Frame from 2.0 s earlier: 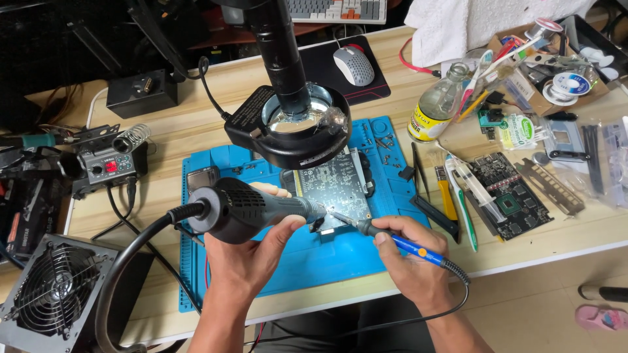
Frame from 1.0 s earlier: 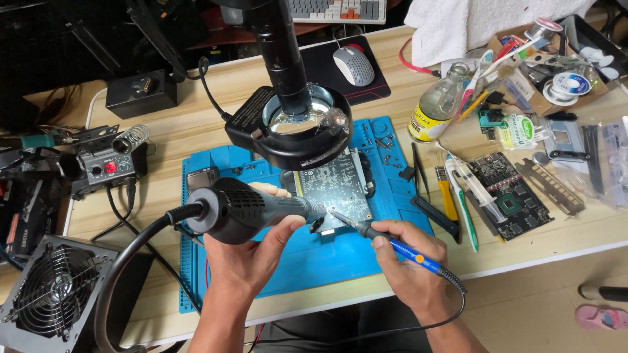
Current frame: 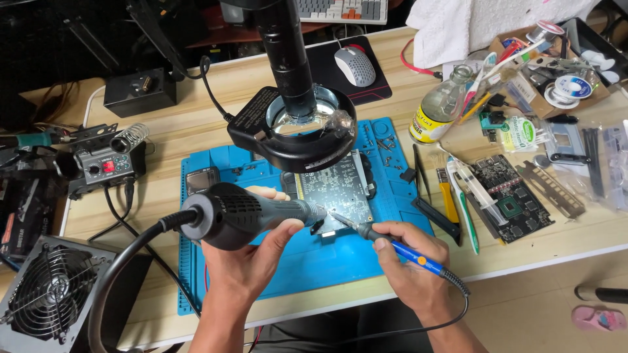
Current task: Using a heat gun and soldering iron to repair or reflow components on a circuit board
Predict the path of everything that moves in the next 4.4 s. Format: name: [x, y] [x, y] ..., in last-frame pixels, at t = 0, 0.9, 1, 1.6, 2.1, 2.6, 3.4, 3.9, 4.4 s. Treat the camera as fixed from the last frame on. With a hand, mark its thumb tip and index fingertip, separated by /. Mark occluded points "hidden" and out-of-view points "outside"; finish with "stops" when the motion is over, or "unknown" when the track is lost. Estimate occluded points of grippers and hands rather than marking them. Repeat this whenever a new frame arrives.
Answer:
black and grey heat gun: [248, 214] [229, 219] [229, 218] [242, 218] [231, 226] [244, 218] stops
left hand: [297, 222]/[278, 201] [279, 221]/[273, 206] [280, 222]/[272, 208] [292, 224]/[282, 211] [288, 228]/[273, 203] [297, 222]/[288, 219] [299, 220]/[289, 215] stops

